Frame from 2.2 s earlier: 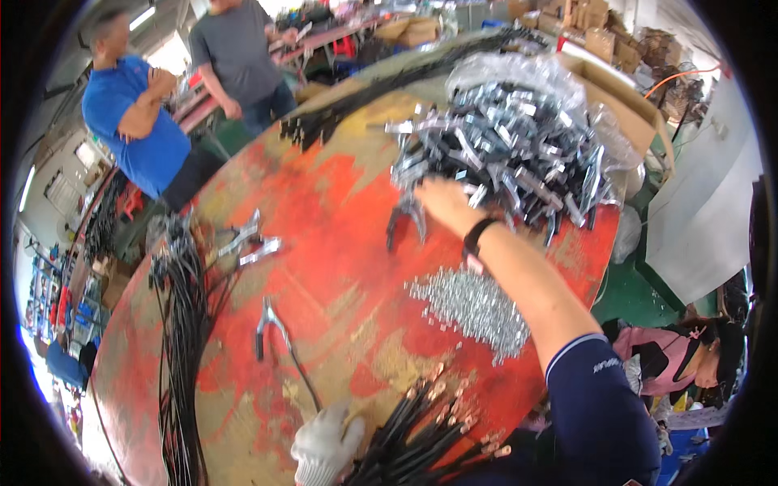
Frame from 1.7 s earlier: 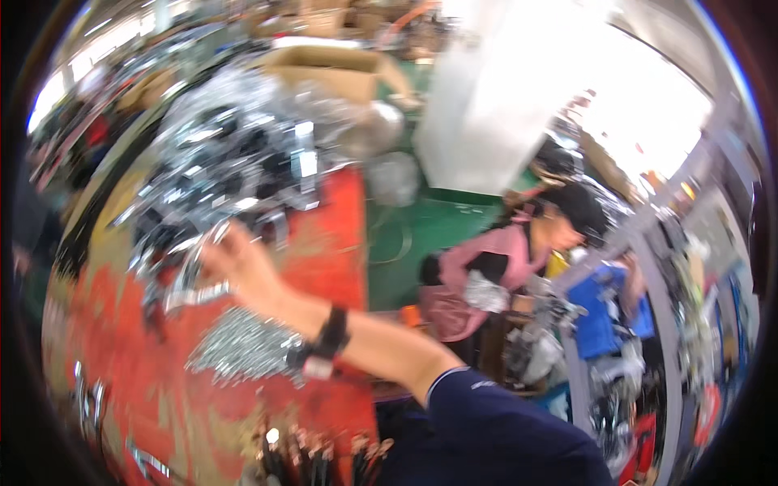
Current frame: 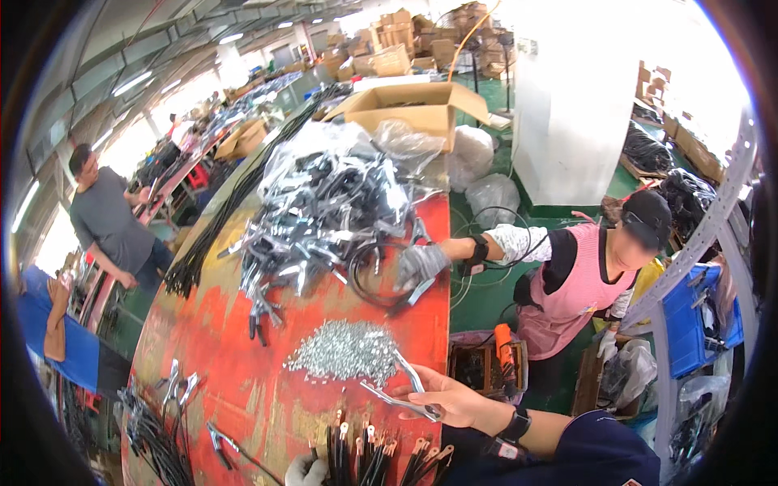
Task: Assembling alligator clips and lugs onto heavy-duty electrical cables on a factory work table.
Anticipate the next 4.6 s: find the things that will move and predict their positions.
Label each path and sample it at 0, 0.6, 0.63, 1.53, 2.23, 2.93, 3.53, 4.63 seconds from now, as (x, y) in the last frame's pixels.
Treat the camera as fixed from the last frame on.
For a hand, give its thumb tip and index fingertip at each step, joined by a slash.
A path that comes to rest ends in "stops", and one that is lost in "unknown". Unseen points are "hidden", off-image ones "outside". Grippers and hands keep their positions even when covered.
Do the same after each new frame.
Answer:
bare silver alligator clamp: (405, 394) (393, 398) (393, 398) (385, 402) (343, 437) (357, 438) (306, 440) (357, 430)
black cable with copper lug: (312, 453) (312, 458) (311, 459) (330, 452) (341, 457) (346, 457) (310, 462) (341, 454)
left hand: (322, 463)/(321, 455) (319, 464)/(320, 459) (319, 464)/(320, 459) (330, 463)/(332, 456) (343, 465)/(340, 451) (341, 467)/(345, 455) (306, 462)/(316, 453) (341, 464)/(344, 453)
right hand: (412, 394)/(399, 368) (400, 420)/(386, 387) (400, 419)/(386, 388) (393, 396)/(380, 376) (343, 442)/(333, 413) (352, 448)/(337, 415) (333, 382)/(333, 376) (348, 439)/(339, 441)

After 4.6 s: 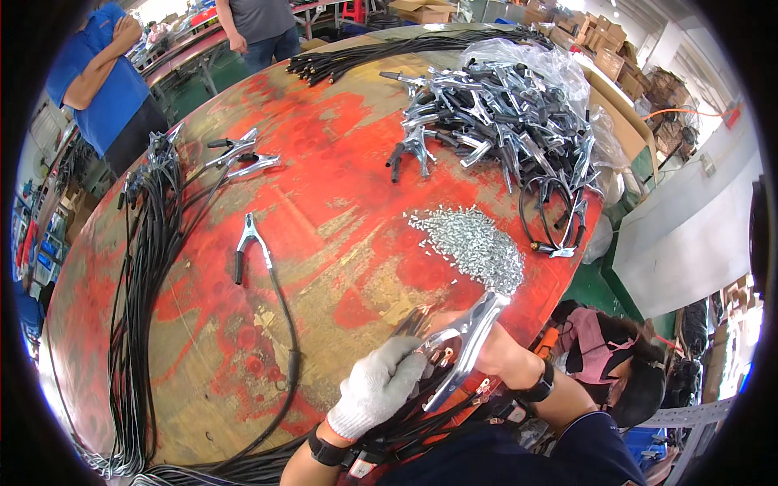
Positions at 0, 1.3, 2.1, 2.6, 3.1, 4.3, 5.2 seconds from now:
bare silver alligator clamp: (470, 335) (427, 299) (429, 300) (427, 302) (409, 304) (293, 286) (316, 301)
black cable with copper lug: (422, 350) (398, 334) (397, 334) (396, 335) (390, 330) hidden (307, 409)
left hand: (418, 361)/(421, 349) (392, 343)/(399, 324) unknown
right hand: (461, 341)/(439, 336) (409, 332)/(408, 321) (404, 331)/(403, 322) (403, 341)/(406, 328) (417, 342)/(404, 323) (532, 347)/(534, 342) (500, 344)/(508, 338)

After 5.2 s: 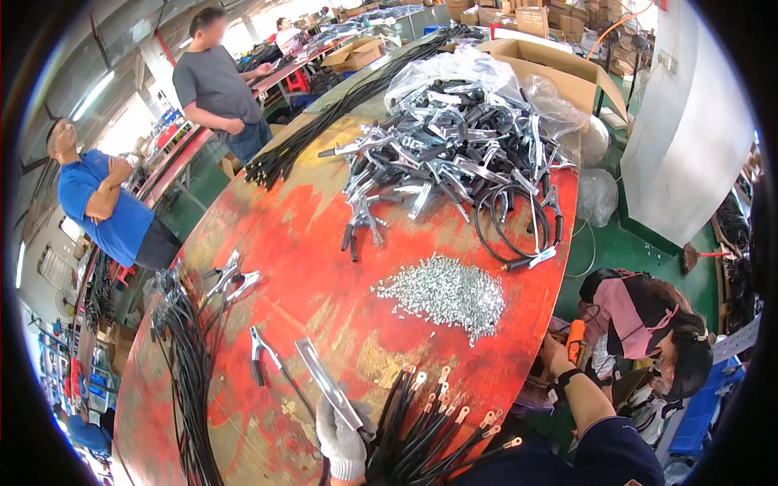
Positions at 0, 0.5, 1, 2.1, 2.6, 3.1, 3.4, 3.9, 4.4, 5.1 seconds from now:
bare silver alligator clamp: (325, 380) (355, 369) (352, 370) (382, 384) (329, 363) (284, 352) stops
silver alligator clamp with black grip: (360, 221) (360, 221) (360, 221) (360, 221) (360, 221) (360, 221) (360, 221) (365, 221) (426, 323) (428, 354)
black cable with copper lug: (326, 468) (348, 396) (346, 404) (367, 411) (326, 405) (311, 398) stops
black cable with copper lug: hidden hidden hidden hidden hidden hidden (403, 380) (383, 377) (415, 384) (399, 392)
black handle sleeve: hidden (522, 380) (390, 429) (406, 429) (363, 408) (288, 362) stops
left hand: (342, 401)/(339, 387) (352, 401)/(341, 384) (346, 408)/(332, 388) (365, 417)/(351, 394) (327, 401)/(320, 382) (359, 413)/(349, 408) (395, 407)/(387, 400) (376, 401)/(369, 386) (404, 394)/(414, 391) (403, 405)/(372, 370)
right hand: (536, 350)/(543, 340) (513, 389)/(518, 369) (392, 440)/(400, 417) (397, 432)/(403, 409) (413, 405)/(402, 379) (374, 249)/(366, 232) (364, 250)/(349, 218) (369, 252)/(366, 225) (503, 308)/(444, 286) (427, 394)/(443, 298)

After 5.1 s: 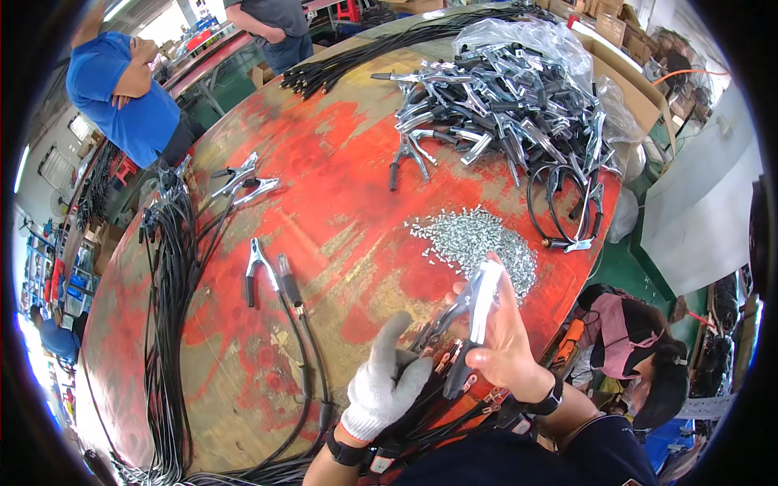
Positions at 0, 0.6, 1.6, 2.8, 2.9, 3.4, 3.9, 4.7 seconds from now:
silver alligator clamp with black grip: (475, 312) (474, 335) (383, 308) (434, 302) (435, 302) (434, 306) (434, 311) (376, 291)
black cable with copper lug: (416, 349) (419, 354) hidden hidden hidden hidden (396, 337) hidden
left hand: (417, 364)/(392, 319) (420, 363)/(419, 332) (369, 331)/(379, 328) (396, 332)/(403, 329) (396, 333)/(404, 330) (396, 336)/(399, 323) (407, 344)/(396, 315) (393, 328)/(390, 310)
right hand: (467, 358)/(490, 257) (452, 400)/(502, 271) (443, 287)/(452, 278) (422, 309)/(408, 302) (428, 313)/(413, 308) (428, 297)/(409, 297) (433, 315)/(410, 320) (502, 310)/(504, 306)

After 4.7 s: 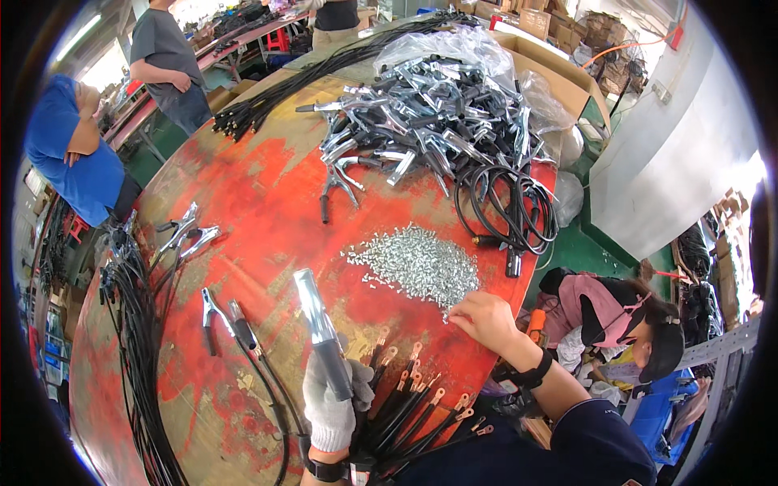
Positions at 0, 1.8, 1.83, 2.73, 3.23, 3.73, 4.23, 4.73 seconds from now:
silver alligator clamp with black grip: (320, 328) (357, 313) (356, 313) (353, 318) (347, 320) (348, 316) (339, 320) (338, 327)
black cable with copper lug: hidden (352, 351) (351, 352) (346, 357) (341, 361) (338, 360) (335, 359) (332, 369)
left hand: (342, 361)/(339, 343) (357, 350)/(354, 331) (356, 350)/(353, 330) (355, 354)/(353, 333) (351, 352)/(355, 338) (348, 348)/(348, 330) (345, 351)/(352, 344) (343, 359)/(347, 348)
right hand: (454, 321)/(455, 317) (361, 348)/(354, 334) (362, 348)/(355, 334) (364, 346)/(358, 329) (363, 345)/(358, 330) (354, 353)/(351, 338) (353, 344)/(349, 328) (351, 352)/(347, 333)

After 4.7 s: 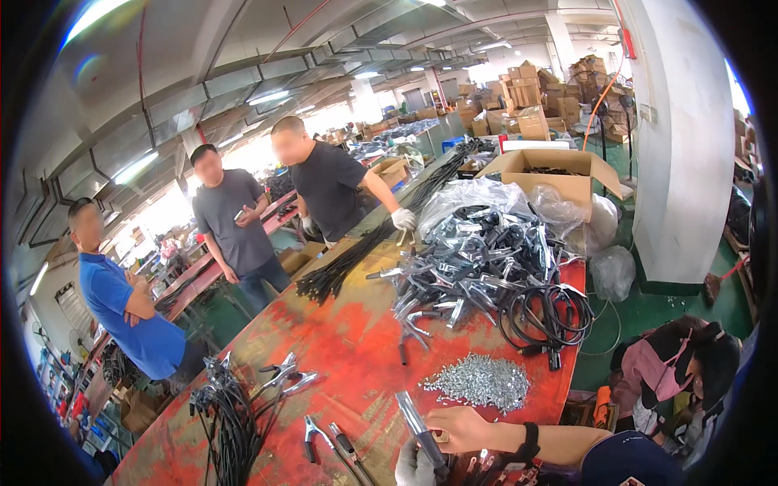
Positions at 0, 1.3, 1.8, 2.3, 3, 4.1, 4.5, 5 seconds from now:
silver alligator clamp with black grip: (418, 426) (413, 429) (413, 430) (402, 431) (359, 444) hidden hidden (336, 431)
black cable with copper lug: (415, 456) (412, 460) (412, 461) (400, 458) hidden hidden hidden (365, 468)
left hand: (422, 448)/(426, 440) (423, 450)/(423, 439) (421, 449)/(422, 440) (409, 449)/(411, 439) (391, 475)/(378, 459) (358, 473)/(349, 459) (353, 473)/(345, 458) (423, 483)/(415, 465)
right hand: (429, 443)/(425, 430) (424, 445)/(420, 431) (424, 445)/(419, 432) (424, 446)/(422, 433) (529, 430)/(530, 426) (530, 443)/(537, 437) (528, 443)/(535, 438) (533, 440)/(533, 434)

